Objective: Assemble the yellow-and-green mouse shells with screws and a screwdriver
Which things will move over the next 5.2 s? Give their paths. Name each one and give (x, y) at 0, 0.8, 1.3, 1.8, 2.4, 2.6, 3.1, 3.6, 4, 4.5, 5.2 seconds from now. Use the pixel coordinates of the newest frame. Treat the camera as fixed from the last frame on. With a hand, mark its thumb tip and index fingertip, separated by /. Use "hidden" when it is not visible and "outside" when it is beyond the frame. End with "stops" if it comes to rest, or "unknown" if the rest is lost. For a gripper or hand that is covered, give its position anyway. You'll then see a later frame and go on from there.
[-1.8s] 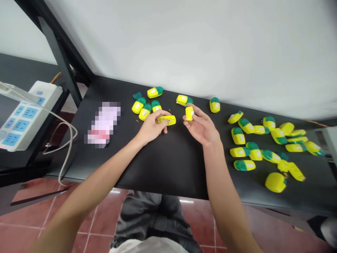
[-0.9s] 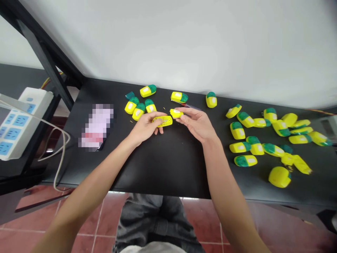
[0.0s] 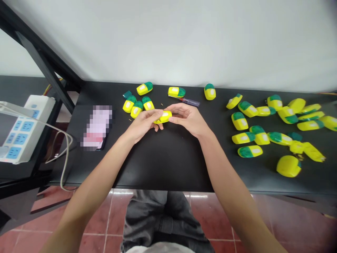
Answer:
yellow mouse base shell: (161, 119) (162, 118) (160, 114) (165, 116) (159, 115) (162, 115) (147, 110) (151, 110) (161, 118) (165, 118) (166, 121)
yellow mouse top cover: (166, 115) (167, 114) (166, 113) (168, 114) (164, 114) (165, 114) (150, 107) (153, 108) (159, 114) (162, 115) (163, 116)
tiny metal screw: (162, 104) (162, 104) (162, 104) (162, 104) hidden hidden hidden hidden hidden (171, 111) hidden
left hand: (167, 111)/(168, 117) (172, 117)/(170, 113) (164, 118)/(165, 110) (169, 123)/(169, 110) (164, 119)/(168, 106) (162, 119)/(167, 107) (156, 110)/(152, 103) (162, 114)/(156, 105) (170, 124)/(164, 115) (170, 123)/(167, 114) (170, 123)/(168, 108)
right hand: (167, 120)/(167, 111) (169, 118)/(167, 111) (166, 115)/(168, 105) (167, 116)/(173, 105) (160, 118)/(167, 106) (160, 119)/(165, 105) (159, 105)/(157, 106) (162, 103)/(163, 106) (175, 108)/(176, 112) (174, 111)/(171, 112) (169, 115)/(167, 114)

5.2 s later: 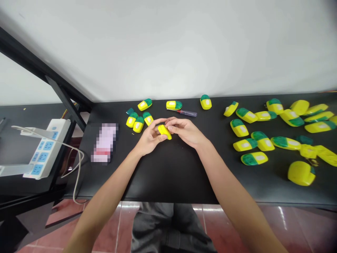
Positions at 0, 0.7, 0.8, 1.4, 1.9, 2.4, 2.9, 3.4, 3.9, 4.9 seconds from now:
yellow mouse base shell: (165, 134) (167, 139) (168, 141) (167, 130) (169, 130) (166, 127) (165, 127) (164, 126) (160, 125) (168, 77)
purple-handled screwdriver: (185, 112) (185, 112) (185, 112) (185, 112) (185, 112) (185, 112) (185, 112) (185, 112) (184, 115) (237, 22)
left hand: (169, 136)/(167, 121) (168, 140)/(171, 119) (170, 142)/(172, 119) (171, 136)/(166, 113) (170, 136)/(165, 123) (170, 133)/(167, 116) (169, 132)/(166, 116) (167, 129)/(166, 122) (165, 124)/(164, 123) (175, 71)/(174, 76)
right hand: (167, 129)/(166, 128) (165, 133)/(164, 129) (165, 135)/(162, 130) (166, 130)/(167, 122) (170, 129)/(165, 123) (168, 126)/(166, 118) (165, 126)/(165, 119) (167, 123)/(169, 117) (187, 117)/(185, 116) (261, 14)/outside

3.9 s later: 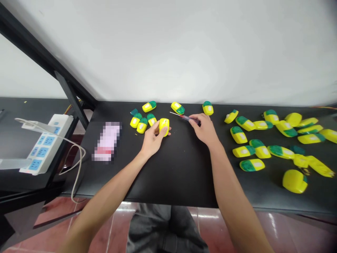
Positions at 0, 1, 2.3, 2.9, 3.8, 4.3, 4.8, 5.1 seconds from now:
yellow mouse base shell: (164, 127) (177, 81) (172, 84) (164, 86) stops
purple-handled screwdriver: (187, 119) (249, 40) (207, 61) (192, 75) (191, 78) (190, 78) stops
left hand: (170, 126)/(167, 126) (185, 77)/(182, 81) (179, 81)/(179, 84) (167, 88)/(168, 81) (164, 87)/(165, 78) (164, 89)/(164, 80) (165, 88)/(164, 80) (162, 88)/(162, 79)
right hand: (190, 121)/(188, 120) (271, 35)/(290, 12) (210, 77)/(223, 62) (201, 80)/(200, 89) (199, 82)/(197, 89) (199, 80)/(195, 88) (197, 82)/(193, 89) (194, 88)/(192, 88)

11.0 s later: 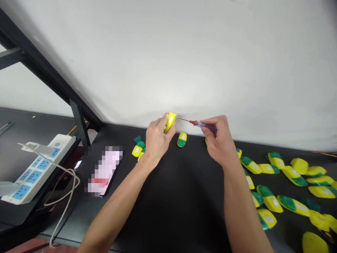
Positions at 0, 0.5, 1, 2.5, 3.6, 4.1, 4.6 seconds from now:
left hand: (171, 125)/(171, 118) (171, 126)/(171, 120) (172, 129)/(173, 126) (172, 128)/(173, 129) (170, 126)/(171, 119) (170, 127)/(171, 119) (170, 124)/(171, 115)
right hand: (203, 127)/(201, 124) (205, 125)/(201, 127) (207, 123)/(204, 127) (205, 125)/(205, 132) (197, 131)/(197, 131) (201, 131)/(197, 133) (197, 132)/(195, 133)

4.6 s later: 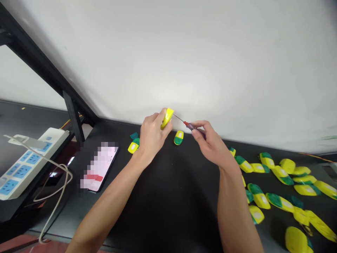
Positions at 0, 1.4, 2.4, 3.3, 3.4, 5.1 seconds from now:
yellow mouse base shell: (167, 119) (172, 129) (184, 132) (179, 140) (180, 141) (181, 117)
yellow mouse top cover: (168, 115) (176, 124) (189, 129) (185, 137) (185, 137) (186, 116)
purple-handled screwdriver: (190, 126) (174, 152) (178, 154) stops
left hand: (167, 121)/(168, 112) (174, 133)/(181, 120) (184, 134)/(185, 130) (190, 140)/(190, 141) (190, 138)/(189, 142) unknown
right hand: (194, 130)/(192, 131) (178, 156)/(175, 152) (187, 133)/(186, 128) (186, 135)/(174, 138) (186, 135)/(174, 137) (182, 119)/(187, 120)

